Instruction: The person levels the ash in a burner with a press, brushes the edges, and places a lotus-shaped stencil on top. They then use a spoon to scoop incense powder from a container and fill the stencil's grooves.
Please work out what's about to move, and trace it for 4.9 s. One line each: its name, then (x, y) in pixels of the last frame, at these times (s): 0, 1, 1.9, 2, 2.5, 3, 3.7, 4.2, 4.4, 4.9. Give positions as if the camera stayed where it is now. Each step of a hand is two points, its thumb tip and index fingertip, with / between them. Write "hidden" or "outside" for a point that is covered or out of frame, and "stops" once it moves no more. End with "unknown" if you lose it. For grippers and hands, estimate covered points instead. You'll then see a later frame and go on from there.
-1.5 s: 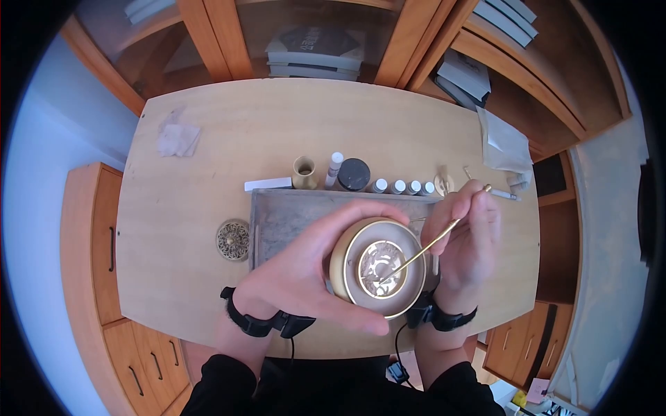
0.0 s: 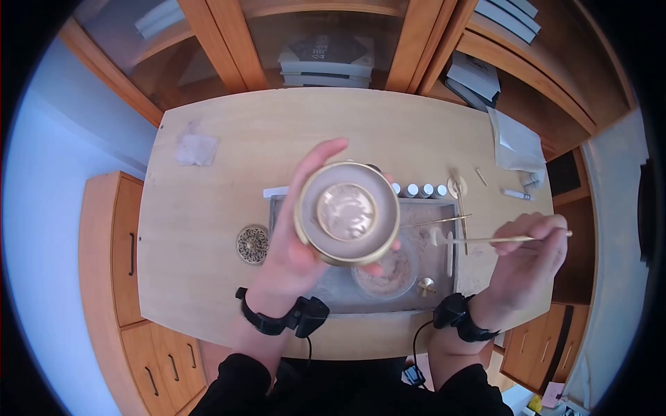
round brass incense burner with lotus stencil: (347, 213) (393, 254) (394, 262) (394, 262) (393, 235) (394, 245) (404, 253) (403, 256) (401, 256) (398, 250)
long brass incense spatula: (499, 239) (462, 252) (469, 245) (469, 246) (476, 232) (472, 235) (471, 240) (471, 244) (467, 245) (462, 246)
left hand: (296, 241)/(340, 138) (342, 231)/(403, 195) (347, 232)/(414, 213) (345, 230)/(415, 214) (339, 232)/(386, 172) (411, 312)/(390, 174) (411, 326)/(406, 185) (411, 331)/(410, 188) (410, 330)/(408, 188) (410, 325)/(394, 173)
right hand: (550, 224)/(527, 232) (534, 222)/(495, 238) (541, 219)/(506, 232) (544, 221)/(508, 233) (549, 227)/(513, 228) (548, 225)/(509, 230) (547, 222)/(510, 230) (542, 223)/(505, 232) (539, 223)/(501, 233) (536, 222)/(497, 233)

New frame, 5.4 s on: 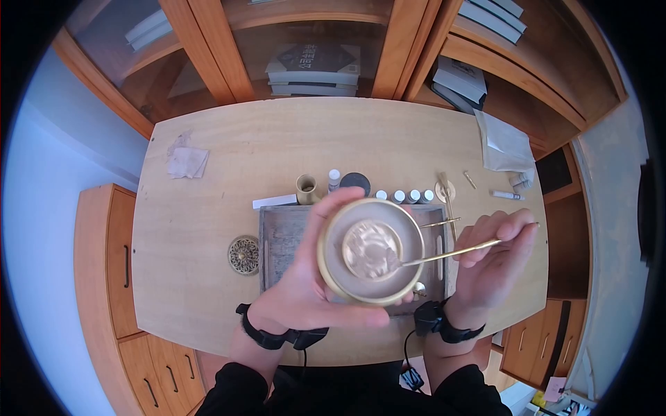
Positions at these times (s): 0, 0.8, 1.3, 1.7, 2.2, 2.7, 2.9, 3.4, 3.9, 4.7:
round brass incense burner with lotus stencil: (370, 251) (363, 257) (381, 266) (375, 250) (384, 265) (389, 284) (389, 286) (388, 286) (384, 278) (341, 248)
long brass incense spatula: (461, 252) (489, 255) (467, 257) (462, 241) (459, 246) (454, 261) (453, 263) (450, 265) (447, 265) (486, 280)
left hand: (385, 318)/(352, 177) (370, 317)/(363, 194) (383, 325)/(381, 216) (393, 308)/(364, 198) (391, 320)/(371, 208) (385, 342)/(389, 227) (383, 345)/(390, 230) (381, 347)/(392, 231) (383, 341)/(386, 222) (364, 313)/(335, 184)
right hand: (537, 226)/(503, 234) (560, 234)/(534, 241) (544, 230)/(511, 240) (536, 229)/(499, 235) (533, 229)/(495, 236) (528, 230)/(492, 243) (526, 229)/(491, 243) (523, 231)/(486, 246) (520, 234)/(482, 249) (559, 249)/(528, 261)

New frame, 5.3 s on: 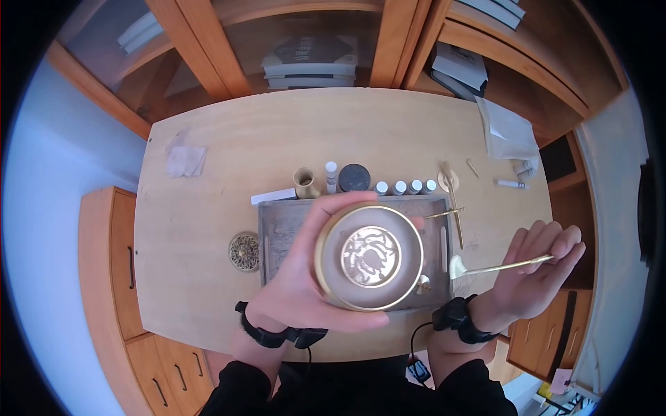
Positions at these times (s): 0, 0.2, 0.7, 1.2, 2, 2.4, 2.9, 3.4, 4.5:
round brass incense burner with lotus stencil: (369, 256) (390, 265) (390, 269) (387, 260) (388, 261) (388, 261) (378, 261) (387, 265) (327, 213)
long brass incense spatula: (510, 265) (493, 263) (484, 260) (451, 227) (408, 220) (410, 220) (499, 248) (484, 265) (404, 241)
left hand: (386, 323)/(373, 197) (398, 324)/(391, 206) (397, 326)/(392, 208) (393, 320)/(393, 208) (393, 315)/(393, 207) (392, 317)/(394, 209) (386, 320)/(381, 203) (386, 323)/(396, 204) (368, 268)/(271, 167)
right hand: (583, 247)/(556, 253) (574, 252)/(539, 255) (566, 242)/(528, 250) (495, 286)/(478, 259) (394, 284)/(411, 249) (395, 288)/(416, 249) (573, 276)/(541, 259) (564, 281)/(524, 263) (415, 287)/(417, 257)

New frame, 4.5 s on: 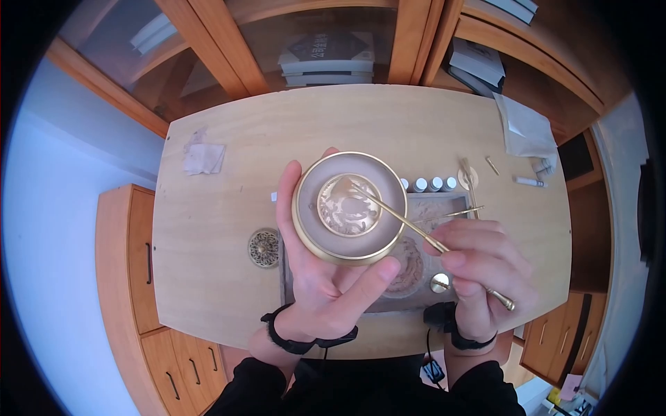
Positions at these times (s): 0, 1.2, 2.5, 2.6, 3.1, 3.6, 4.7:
round brass incense burner with lotus stencil: (350, 208) (357, 213) (371, 245) (372, 251) (370, 266) (367, 277) (366, 279)
long brass incense spatula: (427, 237) (428, 245) (439, 274) (439, 277) (442, 286) (435, 295) (442, 290)
left hand: (390, 264)/(292, 162) (392, 280)/(308, 157) (258, 218)/(341, 160) (261, 216)/(347, 164) (273, 203)/(368, 181) (283, 210)/(377, 190) (296, 208)/(383, 200)
right hand: (437, 283)/(439, 253) (448, 291)/(448, 260) (453, 314)/(457, 288) (457, 314)/(458, 291) (476, 318)/(467, 298) (466, 319)/(459, 308) (473, 315)/(464, 301)

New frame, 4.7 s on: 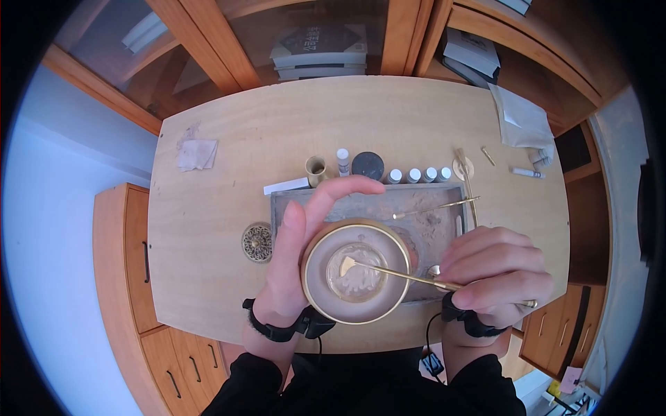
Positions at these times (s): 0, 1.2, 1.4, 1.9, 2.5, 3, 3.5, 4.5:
round brass incense burner with lotus stencil: (356, 271) (366, 293) (365, 293) (369, 288) (383, 267) (388, 260) (390, 253) (395, 228)
long brass incense spatula: (435, 283) (434, 288) (438, 286) (446, 283) (454, 276) (464, 263) (469, 255) (474, 237)
left hand: (281, 200)/(372, 191) (322, 190)/(399, 256) (325, 192)/(400, 259) (329, 192)/(401, 253) (338, 196)/(402, 219) (335, 197)/(403, 208) (333, 192)/(407, 199) (328, 199)/(391, 166)
right hand: (468, 309)/(458, 294) (496, 294)/(457, 275) (501, 288)/(467, 275) (494, 295)/(459, 279) (504, 297)/(474, 263) (509, 275)/(484, 253) (515, 260)/(491, 243) (502, 247)/(494, 226)

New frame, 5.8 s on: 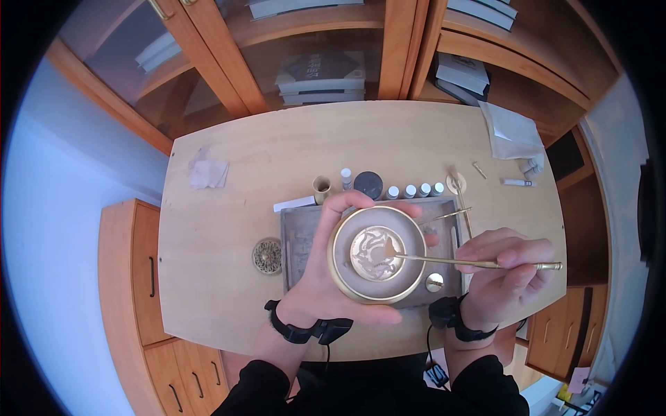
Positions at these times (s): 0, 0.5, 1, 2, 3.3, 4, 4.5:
round brass incense burner with lotus stencil: (377, 255) (377, 250) (379, 251) (385, 260) (390, 271) (385, 268) (382, 266)
long brass incense spatula: (471, 264) (448, 270) (448, 270) (460, 271) (458, 262) (463, 251) (461, 252)
left hand: (394, 325)/(376, 197) (409, 307)/(373, 201) (408, 307)/(372, 194) (396, 322)/(391, 192) (396, 329)/(380, 206) (392, 327)/(378, 203) (390, 322)/(371, 200)
right hand: (535, 279)/(506, 256) (507, 283)/(480, 265) (512, 283)/(481, 262) (528, 268)/(491, 257) (520, 236)/(486, 245) (518, 222)/(489, 234) (517, 219)/(490, 237)

